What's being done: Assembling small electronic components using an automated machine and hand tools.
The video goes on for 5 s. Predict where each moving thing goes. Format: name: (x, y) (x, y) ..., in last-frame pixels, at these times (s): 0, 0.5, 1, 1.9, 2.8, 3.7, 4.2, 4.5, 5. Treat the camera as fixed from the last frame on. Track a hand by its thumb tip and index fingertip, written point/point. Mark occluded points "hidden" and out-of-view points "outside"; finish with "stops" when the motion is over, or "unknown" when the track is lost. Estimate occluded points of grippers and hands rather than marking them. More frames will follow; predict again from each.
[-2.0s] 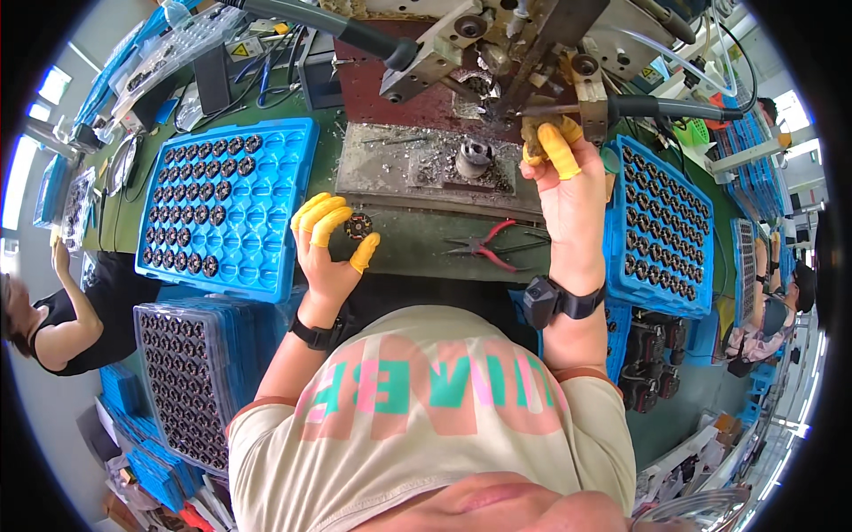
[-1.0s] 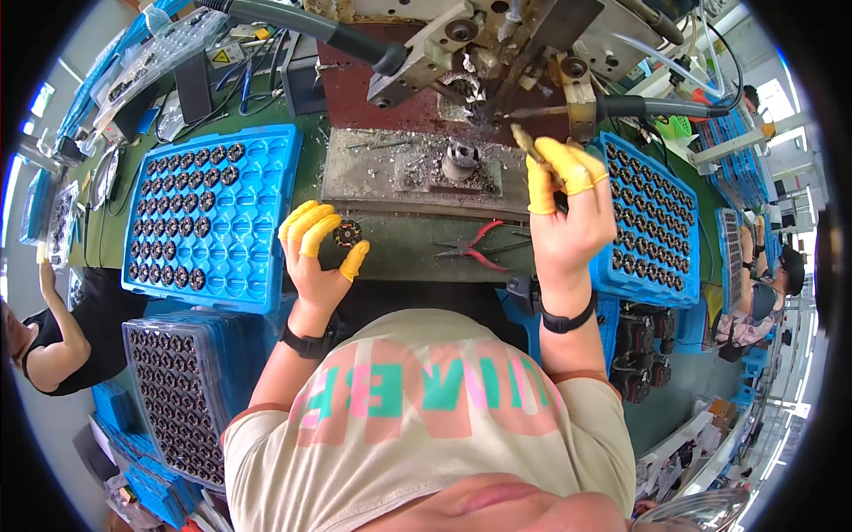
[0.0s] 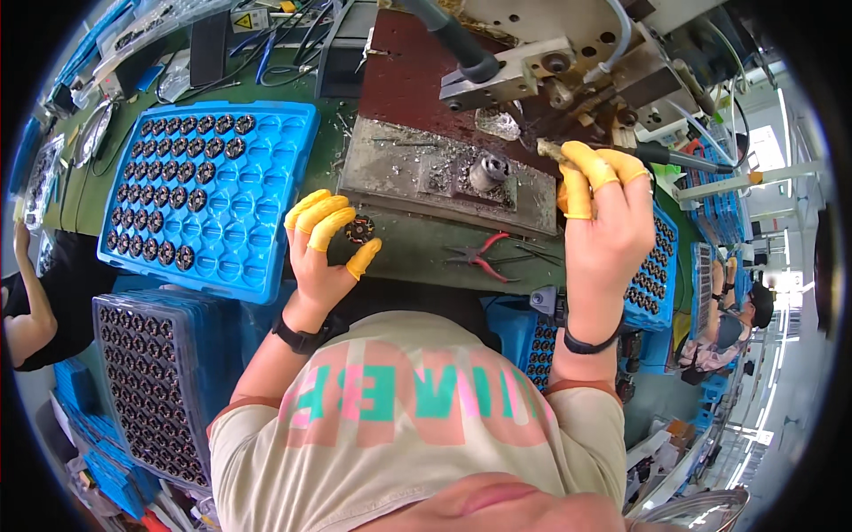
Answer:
yellow-brown cleaning sponge: (552, 150) (501, 136) (552, 202) (528, 180) stops
red-handled pliers: (478, 257) (478, 257) (478, 257) (475, 267) (556, 173) (504, 178) (489, 163) (484, 160) (442, 243)
left hand: (375, 239)/(352, 212) (376, 242)/(352, 213) (379, 241)/(359, 211) (363, 237)/(355, 212) stops
right hand: (568, 171)/(575, 149) (524, 158)/(527, 134) (558, 212)/(572, 201) (465, 284)/(474, 244) (542, 193)/(543, 188) (511, 205)/(468, 200) (477, 186)/(448, 182) (466, 181)/(450, 169) (442, 260)/(460, 230)

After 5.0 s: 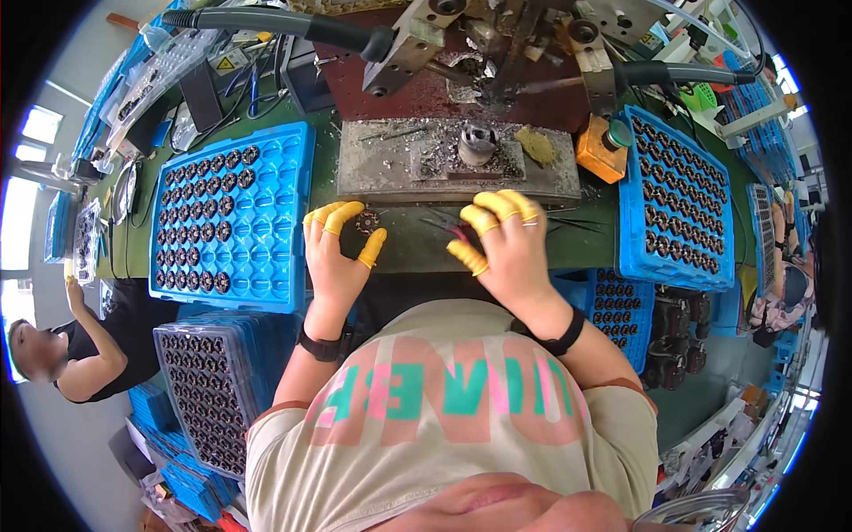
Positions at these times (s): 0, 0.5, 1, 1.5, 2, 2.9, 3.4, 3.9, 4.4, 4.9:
yellow-brown cleaning sponge: (535, 144) (534, 144) (524, 120) (497, 91) (528, 110) (545, 142) stops
black tweezers: (574, 223) (574, 223) (574, 223) (574, 223) (574, 223) (574, 223) (574, 223) (632, 198) (598, 109) (600, 106)
right hand: (462, 246)/(472, 213) (543, 158)/(562, 146) (532, 145)/(556, 129) (509, 109)/(524, 89) (545, 134)/(558, 108) (572, 166)/(577, 140) (585, 232)/(586, 217) (594, 199)/(619, 179) (556, 112)/(588, 90) (560, 108)/(597, 87)

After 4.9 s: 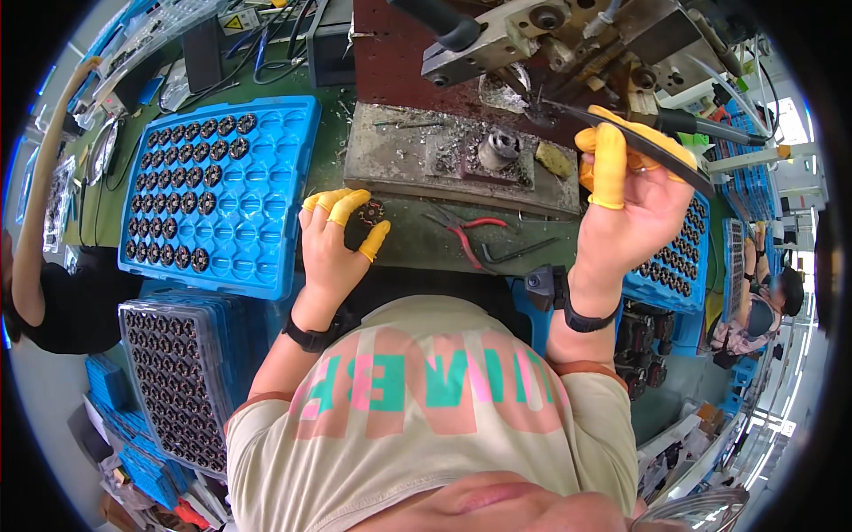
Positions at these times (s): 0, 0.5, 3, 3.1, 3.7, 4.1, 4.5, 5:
black tweezers: (636, 141) (638, 139) (533, 150) (535, 152) (535, 152) (533, 152) (633, 221) (617, 146)
right hand: (600, 134)/(636, 124) (604, 135)/(638, 123) (540, 191)/(550, 164) (538, 198)/(550, 171) (531, 214)/(548, 189) (549, 169)/(555, 154) (600, 212)/(621, 196) (587, 134)/(603, 121)

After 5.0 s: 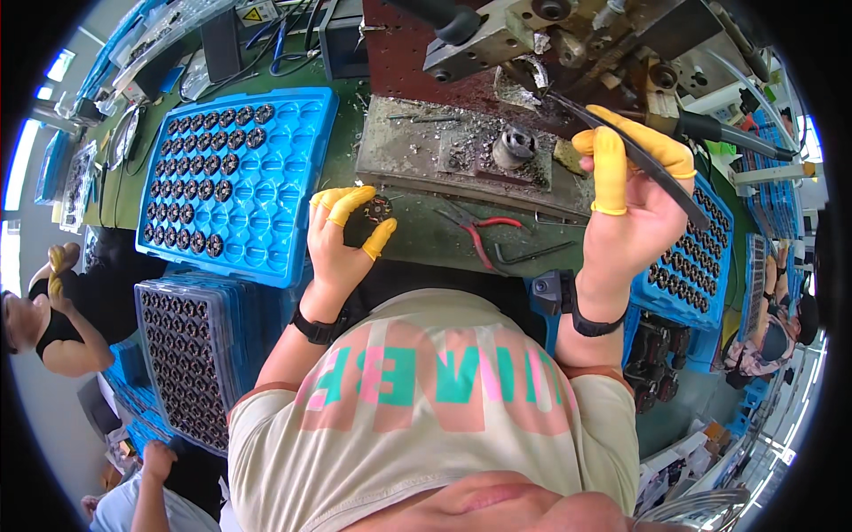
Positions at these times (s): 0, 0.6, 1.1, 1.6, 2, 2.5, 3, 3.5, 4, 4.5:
black tweezers: (634, 150) (636, 145) (653, 168) (560, 159) stops
round black component: (378, 209) (378, 209) (378, 209) (376, 200) (506, 137) (511, 133) (515, 137) (518, 136) (518, 137) (406, 97)
right hand: (603, 136)/(621, 123) (596, 125)/(618, 116) (625, 157)/(650, 143) (574, 181)/(583, 167) (562, 193)/(575, 173) (570, 204)/(577, 188) (613, 203)/(624, 189) (618, 188)/(646, 167) (621, 182)/(649, 160) (617, 179)/(635, 160)

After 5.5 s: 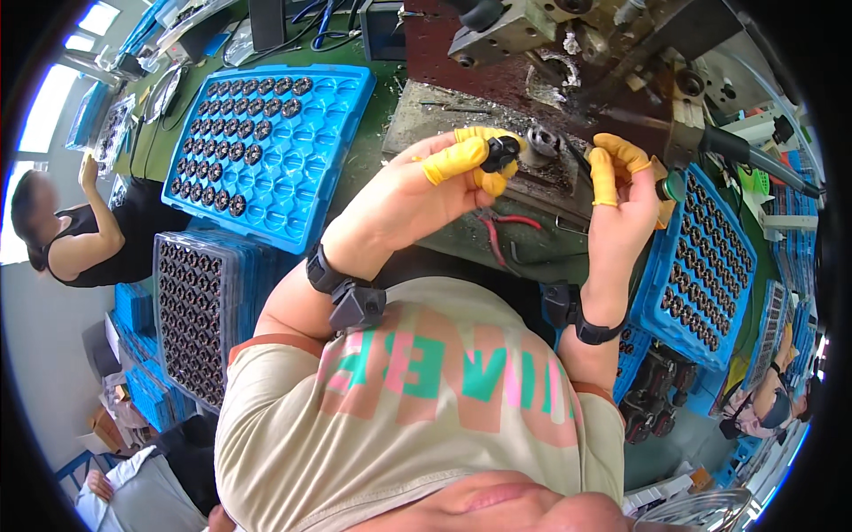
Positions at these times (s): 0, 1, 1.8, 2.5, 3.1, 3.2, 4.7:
round black component: (499, 153) (545, 136) (541, 142) stops
round black component: (253, 154) (253, 154) (249, 154) (247, 155) (322, 139) (326, 145) (318, 170)
left hand: (473, 139)/(516, 143) (545, 161)/(536, 116) (295, 156)/(289, 139) (255, 160)/(243, 142) (329, 161)/(320, 131) (332, 164)/(325, 135) (333, 191)/(316, 154)
right hand: (601, 151)/(600, 143) (644, 209)/(650, 200) (654, 197)/(675, 186) (602, 232)/(621, 212) (594, 230)/(613, 210) stops

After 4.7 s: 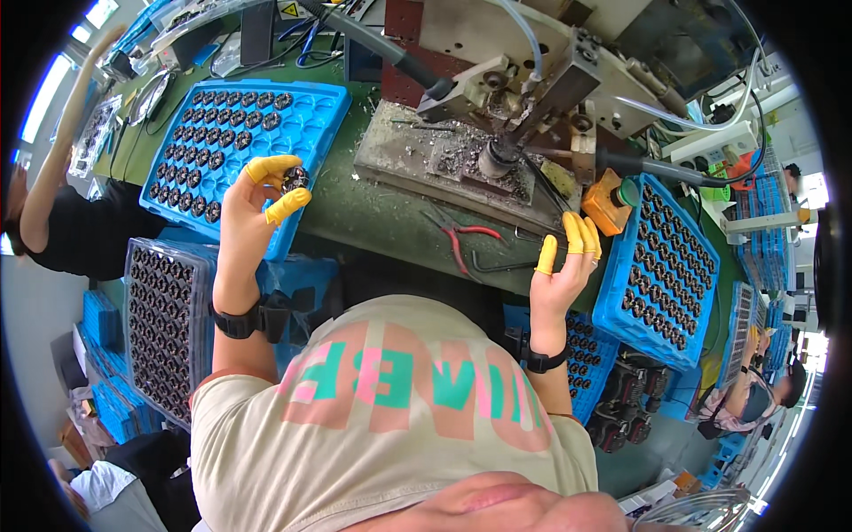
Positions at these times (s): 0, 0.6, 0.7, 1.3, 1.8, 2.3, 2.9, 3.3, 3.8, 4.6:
round black component: (501, 152) (506, 148) (519, 152) (578, 216) (598, 211) (611, 211) (465, 247) (385, 216) (390, 203) (384, 196)
round black component: (296, 178) (351, 176) (376, 170) (501, 145) stops
left hand: (309, 198)/(295, 164) (368, 198)/(354, 160) (394, 192)/(382, 151) (512, 169)/(500, 131) (514, 176)/(504, 130) (363, 185)/(349, 148) (445, 237)/(461, 235) (385, 230)/(394, 199) (366, 204)/(396, 175) (384, 213)/(387, 178)
right hand: (549, 236)/(568, 216) (491, 166)/(524, 137) (500, 169)/(530, 143) (545, 232)/(582, 197) (578, 214)/(612, 202) (597, 215)/(625, 207) (455, 273)/(471, 224) (475, 255)/(500, 211) (478, 306)/(464, 306) (442, 244)/(430, 259)

